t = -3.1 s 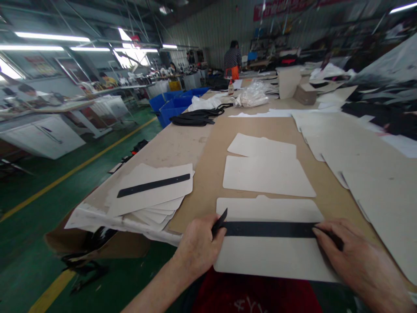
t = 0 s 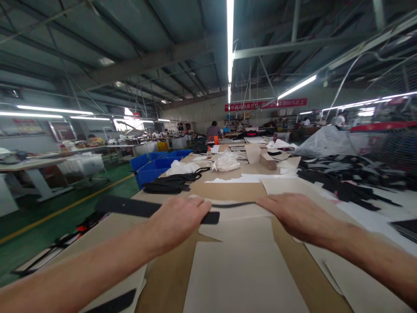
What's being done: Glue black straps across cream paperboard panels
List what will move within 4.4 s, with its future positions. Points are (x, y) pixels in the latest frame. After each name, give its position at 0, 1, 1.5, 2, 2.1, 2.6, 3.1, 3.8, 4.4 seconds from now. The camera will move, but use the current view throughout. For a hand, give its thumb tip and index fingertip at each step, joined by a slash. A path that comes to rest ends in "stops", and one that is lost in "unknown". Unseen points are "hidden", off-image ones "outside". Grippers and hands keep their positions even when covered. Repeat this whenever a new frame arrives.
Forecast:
cream paperboard panel: (233, 211) (232, 190) stops
black strap: (233, 205) (232, 188) stops
cream paperboard panel: (240, 280) (240, 280) (240, 280) (239, 288) (240, 305) outside stops
black strap: (150, 210) (183, 205) (181, 203) (199, 286) (196, 309) outside outside outside outside
left hand: (198, 201)/(209, 201) (219, 198)/(217, 197) (218, 198)/(215, 196) outside/(199, 276) outside/(195, 292) outside unknown

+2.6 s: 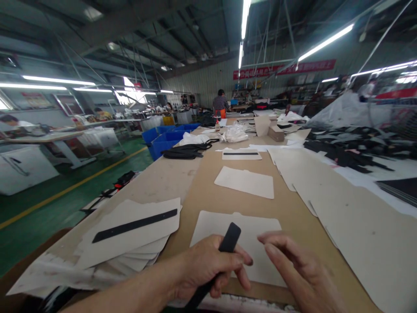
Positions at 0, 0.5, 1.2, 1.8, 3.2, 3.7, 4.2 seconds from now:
black strap: (214, 271) (255, 292) (238, 238) (238, 234) (236, 237) stops
left hand: (251, 262)/(252, 265) outside (205, 237)/(203, 234) (206, 234)/(203, 229) stops
right hand: (272, 251)/(264, 246) (302, 277)/(297, 271) (278, 240)/(273, 237) (279, 240)/(273, 237) (276, 246)/(276, 242) stops

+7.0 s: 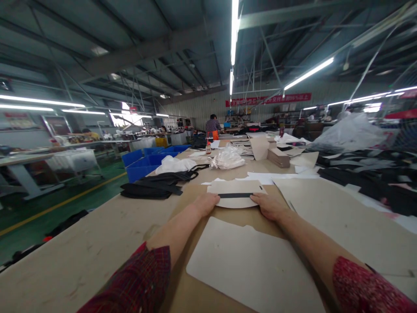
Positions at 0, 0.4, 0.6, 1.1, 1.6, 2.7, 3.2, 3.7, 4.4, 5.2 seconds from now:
cream paperboard panel: (251, 265) (251, 265) (251, 265) outside hidden hidden hidden hidden hidden hidden
bundle of black straps: hidden hidden hidden hidden hidden (155, 188) (152, 190) (126, 188) hidden hidden
left hand: (219, 206)/(221, 202) (210, 209)/(222, 198) (207, 218)/(214, 195) outside/(197, 287) outside outside outside outside outside unknown
right hand: (261, 204)/(251, 197) (263, 205)/(251, 196) (274, 213)/(261, 198) unknown

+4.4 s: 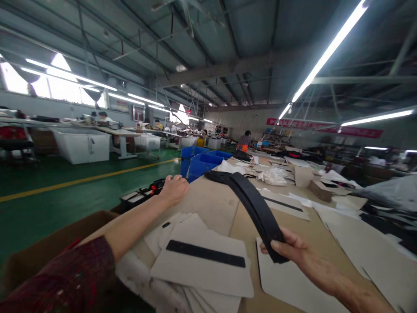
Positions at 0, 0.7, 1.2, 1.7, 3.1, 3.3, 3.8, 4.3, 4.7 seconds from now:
bundle of black straps: (255, 206) (293, 250) (284, 273) (272, 304) outside outside outside (277, 284) (285, 301)
left hand: (192, 189)/(192, 190) outside/(227, 280) outside/(218, 260) outside outside outside outside (301, 312)/(287, 312) (287, 302)/(280, 302)
right hand: (273, 243)/(263, 241) (310, 295)/(295, 287) unknown

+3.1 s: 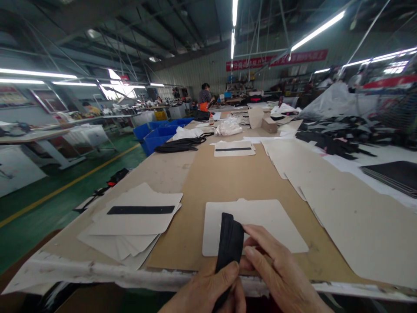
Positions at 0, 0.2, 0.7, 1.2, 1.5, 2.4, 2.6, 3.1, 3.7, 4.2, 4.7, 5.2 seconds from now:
bundle of black straps: (228, 252) (232, 250) (231, 251) (199, 221) (211, 228) (216, 223) (216, 223) (217, 226) (217, 220) stops
black strap: hidden hidden (249, 257) (246, 224) (249, 218) (249, 214) (249, 214) (249, 215) (245, 215) stops
left hand: (235, 262)/(251, 296) (240, 262)/outside (246, 268)/(247, 310) (211, 233)/(209, 235) (209, 229)/(210, 229) (208, 229)/(211, 222) (209, 229)/(212, 222) (207, 236)/(212, 225) (209, 231)/(212, 228) (211, 224)/(211, 227) (212, 224)/(213, 224) (212, 224)/(213, 223)
right hand: (249, 248)/(239, 232) (254, 252)/(246, 240) (265, 253)/(266, 261) (291, 220)/(289, 216) (283, 216)/(280, 219) (283, 217)/(278, 216) (283, 217)/(279, 216) (282, 218)/(280, 219) (282, 223)/(282, 222) (282, 222)/(283, 222) unknown

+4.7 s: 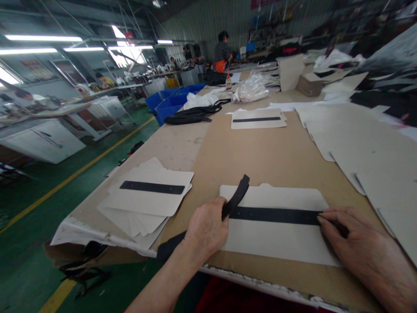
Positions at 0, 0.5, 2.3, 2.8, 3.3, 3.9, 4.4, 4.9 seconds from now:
cream paperboard panel: (277, 223) (277, 223) hidden (258, 118) (253, 115) (254, 120) stops
bundle of black straps: (232, 203) (231, 204) hidden (216, 120) (234, 126) (394, 251) outside (237, 257)
black strap: (275, 216) (275, 215) hidden (258, 117) (251, 116) (253, 120) stops
cream paperboard panel: (395, 209) (395, 209) (395, 209) (395, 209) (395, 209) outside outside (289, 231)

